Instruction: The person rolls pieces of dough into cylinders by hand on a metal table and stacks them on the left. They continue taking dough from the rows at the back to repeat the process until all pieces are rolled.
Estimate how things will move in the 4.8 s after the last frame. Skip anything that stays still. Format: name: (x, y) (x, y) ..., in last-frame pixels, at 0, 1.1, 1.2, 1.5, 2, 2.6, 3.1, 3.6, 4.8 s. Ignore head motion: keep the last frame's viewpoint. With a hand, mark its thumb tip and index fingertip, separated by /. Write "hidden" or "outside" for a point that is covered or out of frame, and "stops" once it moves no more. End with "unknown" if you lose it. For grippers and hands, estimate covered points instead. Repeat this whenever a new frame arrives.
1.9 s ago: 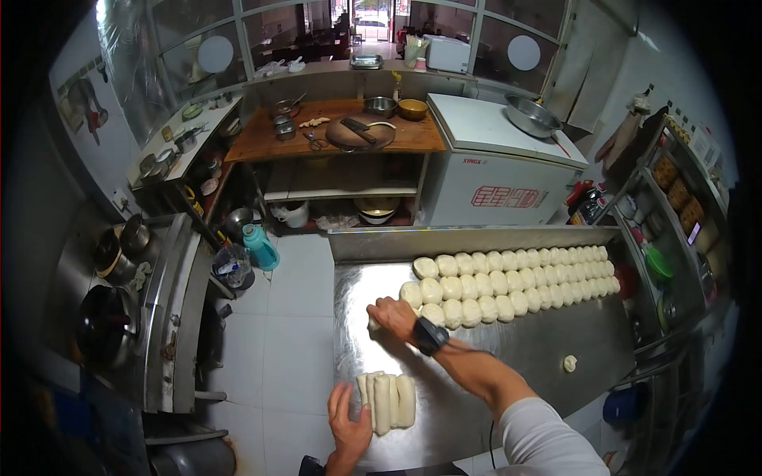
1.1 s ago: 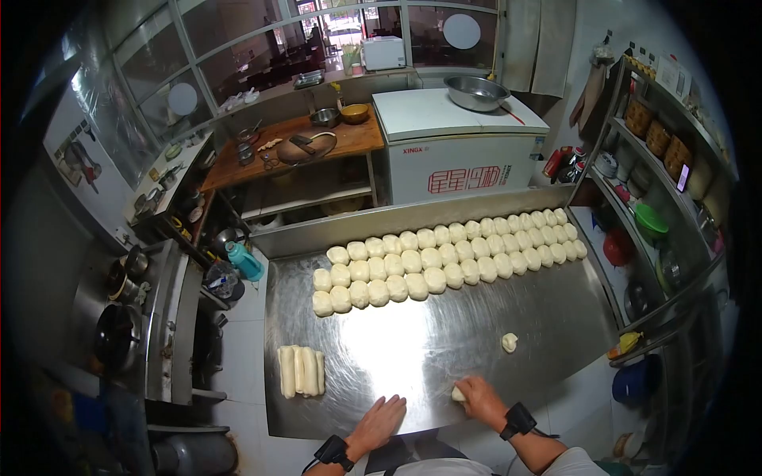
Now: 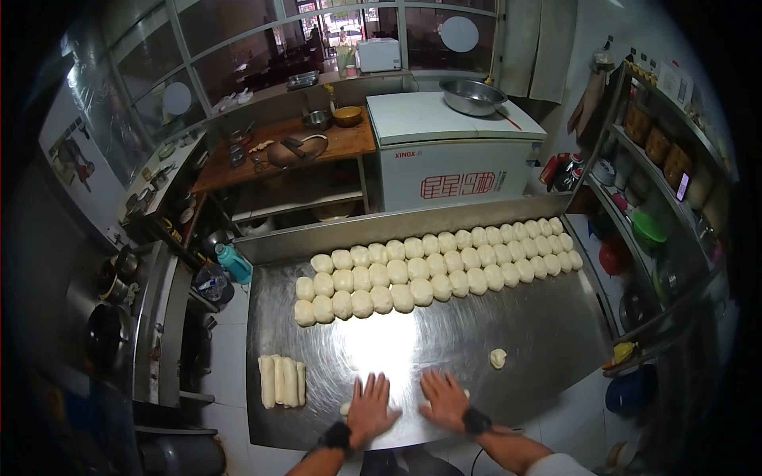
piece of dough: (445, 399) (443, 415) (440, 389) (447, 416) (360, 394) (283, 379) stops
piece of dough: (367, 411) (360, 428) (360, 405) (359, 438) (358, 428) (269, 377) (276, 374) (275, 380) (275, 380)
piece of dough: (305, 288) (305, 288) (305, 288) (305, 288) (305, 288) (305, 288) (305, 288) (299, 291) (353, 406)
piece of dough: (324, 284) (324, 284) (324, 284) (324, 284) (324, 284) (324, 284) (324, 284) (317, 288) (439, 383)
left hand: (401, 410)/(385, 381) (388, 433)/(385, 408) (383, 391)/(372, 365) (378, 451)/(368, 424) (362, 440)/(357, 430) (269, 394)/(250, 375) (295, 386)/(268, 358) (283, 414)/(258, 387) (357, 414)/(355, 392)
right hand: (420, 405)/(423, 378) (417, 430)/(412, 406) (413, 382)/(418, 356) (435, 438)/(430, 412) (351, 379)/(355, 387) (282, 393)/(291, 386) (321, 345)/(328, 336) (295, 293)/(304, 281) (437, 390)/(436, 372)

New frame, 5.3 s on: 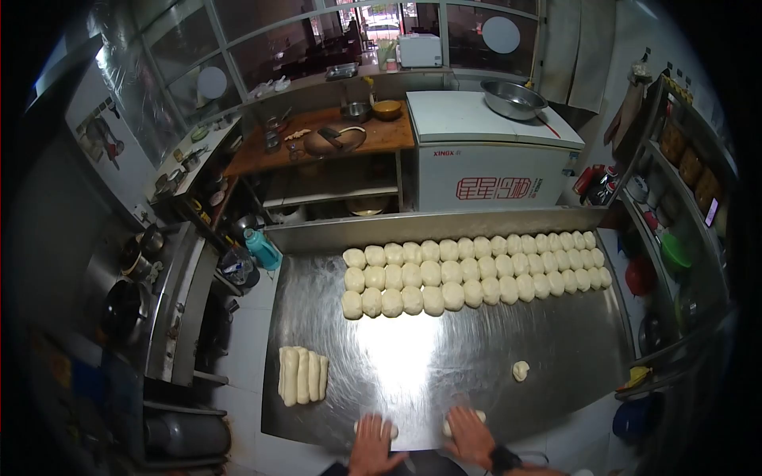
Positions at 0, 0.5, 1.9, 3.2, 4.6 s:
bunch of rolled dough logs: (302, 375) (302, 375) (302, 375) (302, 375) (296, 348)
piece of dough: (376, 430) (385, 436) (376, 434) (262, 378) (275, 341)
piece of dough: (464, 422) (460, 431) (465, 424) (355, 387) (324, 346)
left hand: (408, 452)/(385, 420) (417, 450)/(410, 421) (401, 458)/(391, 428) (261, 367)/(265, 369) (285, 336)/(287, 330)
right hand: (442, 446)/(450, 416) (437, 447)/(438, 422) (442, 448)/(447, 421) (347, 377)/(354, 377) (305, 348)/(319, 337)

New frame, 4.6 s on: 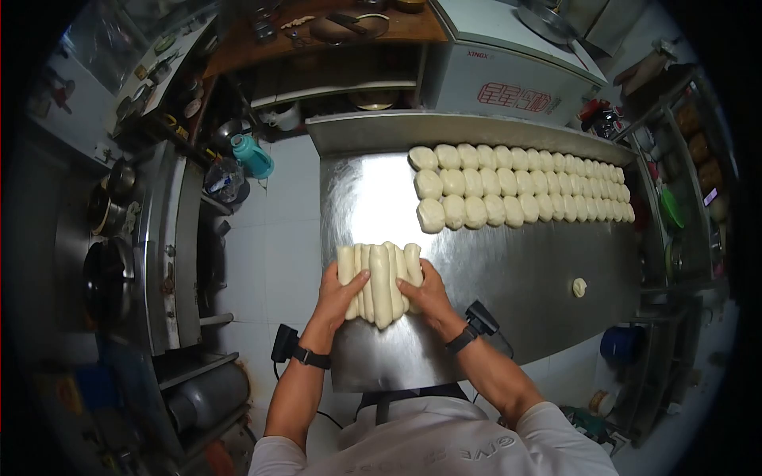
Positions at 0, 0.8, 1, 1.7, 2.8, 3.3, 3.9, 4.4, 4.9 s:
bunch of rolled dough logs: (379, 282) (366, 172) stops
piece of dough: (346, 278) (334, 172) (336, 171) (333, 180) stops
piece of dough: (413, 274) (399, 166) (400, 167) (402, 174) stops
piece of dough: (423, 158) (423, 158) (423, 158) (421, 158) (534, 320) (522, 308) (528, 314) (533, 331) (471, 266)
piece of dough: (431, 215) (431, 215) (431, 215) (431, 215) (422, 330) (417, 316) (419, 318) (400, 339) (403, 326)
left hand: (367, 271)/(357, 260) (335, 170)/(321, 152) (340, 166)/(328, 152) (350, 217)/(348, 210) (451, 335)/(431, 302) (464, 314)/(438, 279) (461, 316)/(441, 282) (428, 352)/(413, 319) (429, 324)/(406, 293)
right hand: (396, 281)/(403, 263) (389, 173)/(411, 160) (388, 178)/(403, 169) (424, 167)/(433, 157) (521, 329)/(534, 299) (510, 303)/(522, 272) (500, 317)/(508, 285) (514, 344)/(522, 315) (467, 250)/(467, 253)

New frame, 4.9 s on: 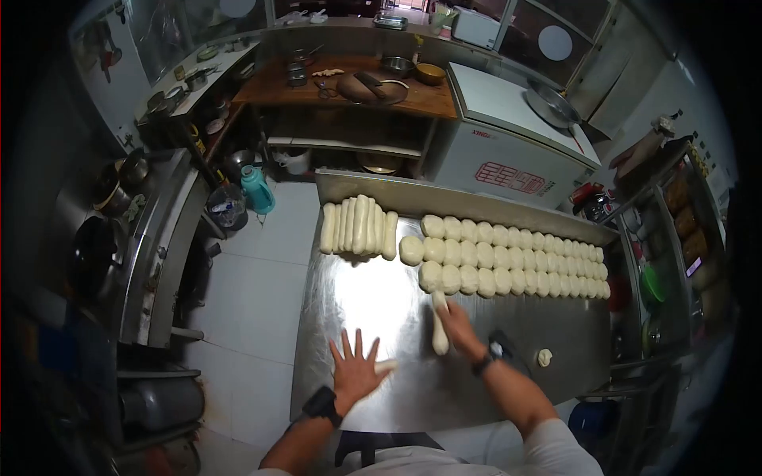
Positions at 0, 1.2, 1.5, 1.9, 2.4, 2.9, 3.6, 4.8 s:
piece of dough: (439, 322) (385, 219) stops
piece of dough: (367, 369) (394, 230) stops
piece of dough: (411, 250) (411, 250) (407, 248) (460, 386) (503, 381) (502, 396) (496, 375) (454, 324)
piece of dough: (431, 276) (431, 276) (431, 273) (431, 269) (417, 368) (392, 392) (405, 369) (380, 367)
left hand: (392, 369)/(375, 338) (389, 334)/(380, 309) (391, 319)/(383, 300) (431, 274)/(412, 273) (412, 379)/(416, 357) (412, 406)/(397, 374) (438, 362)/(426, 332) (392, 360)/(375, 333)
right hand: (437, 307)/(437, 311) (409, 219)/(412, 218) (403, 254)/(406, 238) (461, 383)/(459, 372) (493, 392)/(501, 371) (479, 411)/(491, 382) (469, 367)/(485, 342) (449, 312)/(449, 311)

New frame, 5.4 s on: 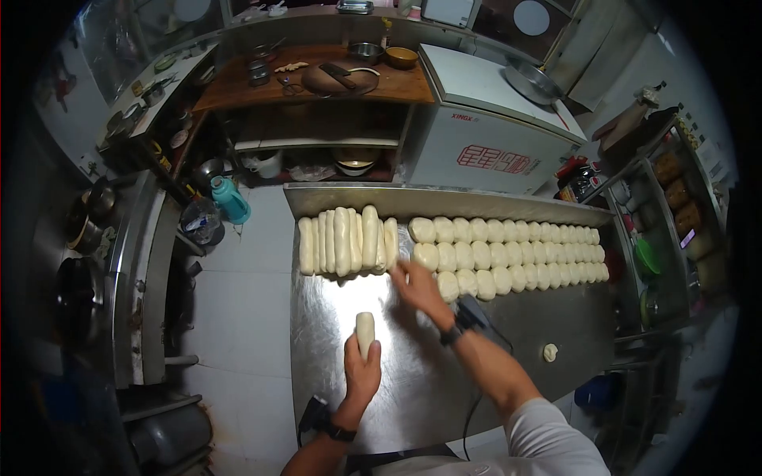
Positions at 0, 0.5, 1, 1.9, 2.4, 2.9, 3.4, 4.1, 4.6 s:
piece of dough: (366, 337) (387, 239) stops
piece of dough: (421, 230) (421, 230) (418, 231) (501, 420) (507, 394) (500, 411) (494, 410) (496, 382) (501, 383)
piece of dough: (425, 256) (425, 256) (425, 256) (426, 257) (373, 415) (389, 431) (391, 426) (391, 383) (364, 378)
left hand: (375, 345)/(361, 334) (410, 365)/(399, 340) (404, 376)/(397, 356) (436, 260)/(423, 259) (374, 418)/(380, 399) (416, 455)/(401, 428) (420, 441)/(407, 413) (433, 375)/(406, 346) (394, 370)/(366, 343)
right hand: (391, 271)/(397, 268) (383, 239)/(390, 226) (416, 240)/(421, 224) (504, 424)/(499, 413) (501, 406)/(510, 386) (488, 431)/(491, 409) (472, 428)/(478, 401) (471, 378)/(482, 350) (479, 379)/(489, 353)

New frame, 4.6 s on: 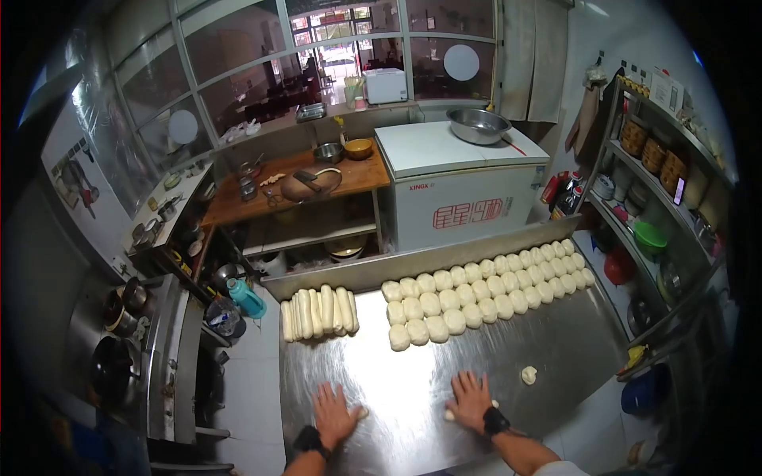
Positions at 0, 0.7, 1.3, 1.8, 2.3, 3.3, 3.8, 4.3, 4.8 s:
piece of dough: (472, 409) (471, 419) (468, 434) (466, 412) (368, 324) (328, 302) stops
piece of dough: (342, 415) (347, 426) (343, 446) (332, 439) (334, 426) (339, 300) stops
piece of dough: (399, 337) (399, 337) (399, 337) (399, 337) (399, 337) (399, 337) (399, 337) (386, 358) hidden
piece of dough: (418, 332) (418, 332) (418, 332) (418, 332) (418, 332) (417, 328) (417, 326) (420, 349) (460, 386)
left hand: (361, 405)/(336, 385) (383, 428)/(360, 403) (376, 467)/(356, 435) (357, 457)/(340, 432) (347, 434)/(334, 413) (348, 385)/(332, 364) (387, 344)/(380, 337) (387, 361)/(382, 354) (387, 391)/(360, 368)
right hand: (445, 408)/(452, 383) (445, 428)/(451, 403) (443, 456)/(443, 432) (462, 427)/(457, 408) (360, 312)/(369, 316) (329, 304)/(337, 295) (409, 326)/(424, 319) (416, 353)/(421, 347) (445, 377)/(457, 350)

